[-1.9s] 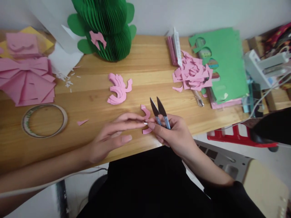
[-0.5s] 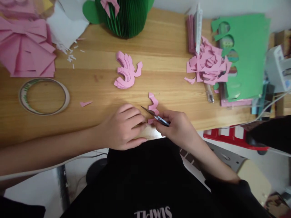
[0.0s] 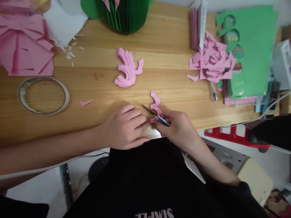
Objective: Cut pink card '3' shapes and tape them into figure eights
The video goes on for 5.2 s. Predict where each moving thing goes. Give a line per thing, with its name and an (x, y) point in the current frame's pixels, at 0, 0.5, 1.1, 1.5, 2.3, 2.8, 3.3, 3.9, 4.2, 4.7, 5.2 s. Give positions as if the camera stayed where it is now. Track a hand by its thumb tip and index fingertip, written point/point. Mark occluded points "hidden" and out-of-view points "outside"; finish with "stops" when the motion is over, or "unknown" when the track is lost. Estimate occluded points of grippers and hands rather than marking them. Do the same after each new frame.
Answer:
left hand: (149, 138)/(146, 127) (149, 136)/(144, 127) (147, 130)/(150, 123) (147, 129)/(148, 123) (147, 131)/(145, 127) (149, 132)/(147, 127) (149, 132)/(145, 128) (150, 132)/(146, 128) (148, 131)/(148, 126) stops
right hand: (153, 121)/(158, 127) (152, 121)/(155, 126) (153, 122)/(153, 124) (152, 121)/(154, 124) (153, 123)/(154, 124) (152, 123)/(152, 124) (152, 122)/(153, 124) (153, 122)/(153, 125) (152, 122)/(153, 125) (152, 120)/(156, 125) (152, 122)/(157, 126)

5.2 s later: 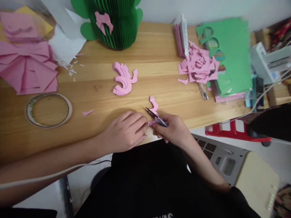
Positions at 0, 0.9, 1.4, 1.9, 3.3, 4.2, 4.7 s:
blue-handled thread snips: (159, 120) (190, 104) (181, 98) stops
pink card '3' shape: (154, 111) (154, 111) (165, 118) (238, 184) hidden hidden hidden
left hand: (147, 133)/(147, 127) (146, 124)/(150, 119) (159, 134)/(163, 131) (234, 191)/(235, 185) unknown
right hand: (150, 125)/(156, 128) (186, 108)/(186, 103) (178, 117)/(169, 115) (256, 183)/(229, 170) unknown

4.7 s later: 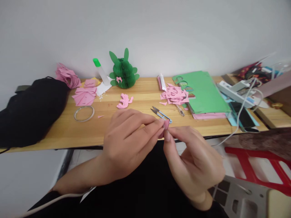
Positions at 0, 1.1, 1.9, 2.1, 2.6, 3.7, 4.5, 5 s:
pink card '3' shape: (165, 126) (146, 112) (145, 113) (142, 114) (145, 114) (136, 47) (138, 46) (137, 45)
left hand: (163, 126)/(169, 130) (103, 88)/(100, 86) (101, 88)/(99, 88) (114, 92)/(113, 94) (143, 112)/(144, 114) (129, 46)/(130, 42) (132, 50)/(135, 51) (131, 48)/(134, 49)
right hand: (165, 135)/(163, 133) (153, 106)/(151, 111) (152, 108)/(149, 112) (149, 107)/(148, 111) (150, 105)/(150, 111) (138, 54)/(137, 54) (142, 63)/(135, 58) (143, 64)/(136, 54)

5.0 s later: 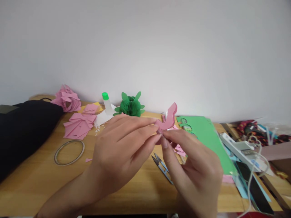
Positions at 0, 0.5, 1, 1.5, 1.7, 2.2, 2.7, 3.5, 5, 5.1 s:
pink card '3' shape: (162, 127) (163, 127) (163, 127) (170, 124) (172, 123) (167, 127) (165, 130) (175, 116) (191, 122) (191, 122)
left hand: (155, 133)/(158, 132) (156, 133)/(160, 131) (155, 132)/(159, 133) (98, 123)/(99, 125) (95, 124)/(94, 127) (109, 122)/(107, 125) (156, 131)/(155, 147) (153, 127)/(160, 129) (160, 133)/(162, 132) (159, 133)/(162, 131)
right hand: (163, 144)/(159, 138) (164, 144)/(160, 139) (164, 143)/(160, 139) (174, 136)/(170, 135) (176, 135)/(172, 137) (172, 137)/(168, 137) (171, 140)/(169, 143) (163, 137)/(162, 144) (166, 142)/(161, 143) (167, 142)/(161, 142)

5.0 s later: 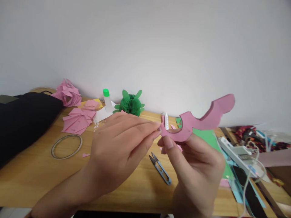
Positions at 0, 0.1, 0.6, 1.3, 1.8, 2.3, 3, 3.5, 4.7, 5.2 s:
pink card '3' shape: (191, 121) (190, 120) (190, 121) (191, 121) (190, 122) (192, 121) (191, 116) (187, 118) (194, 119) (159, 127)
left hand: (158, 130)/(161, 129) (157, 130)/(161, 129) (155, 130)/(161, 129) (154, 130)/(162, 131) (153, 142)/(162, 131) (158, 140)/(164, 127) (150, 124)/(153, 129) (159, 131)/(157, 132) (95, 123)/(93, 119) (97, 124)/(97, 124)
right hand: (165, 139)/(159, 140) (165, 139)/(159, 140) (165, 138)/(161, 141) (165, 139)/(160, 140) (164, 140)/(160, 142) (164, 142)/(162, 133) (168, 136)/(165, 144) (166, 139)/(163, 143) (172, 139)/(169, 144) (151, 148)/(153, 158)

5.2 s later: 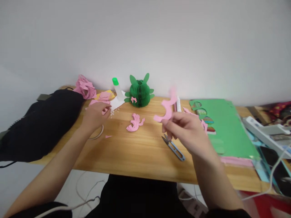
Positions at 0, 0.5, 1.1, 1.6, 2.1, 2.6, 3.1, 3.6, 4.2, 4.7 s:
pink card '3' shape: (168, 105) (149, 143) (153, 147) (151, 147) (150, 161) (149, 160) (149, 160) (147, 164) (148, 165) (162, 146)
pink card '3' shape: (139, 125) (139, 126) (152, 134) (167, 155) (163, 169) (147, 169) (146, 167) (149, 169) (158, 169) (174, 155)
left hand: (112, 111)/(112, 112) (133, 129)/(134, 129) (139, 137)/(141, 136) (149, 157)/(150, 151) (145, 171)/(145, 171) (144, 178)/(144, 174) (144, 176)/(144, 174) (144, 176)/(144, 179) (144, 178)/(144, 178) (152, 162)/(153, 162)
right hand: (161, 126)/(164, 134) (145, 152)/(148, 158) (153, 147)/(151, 152) (164, 154)/(163, 155) (162, 169)/(164, 171) (148, 172)/(153, 173) (148, 172)/(152, 173) (151, 177)/(155, 176) (158, 175)/(162, 175) (169, 154)/(169, 152)

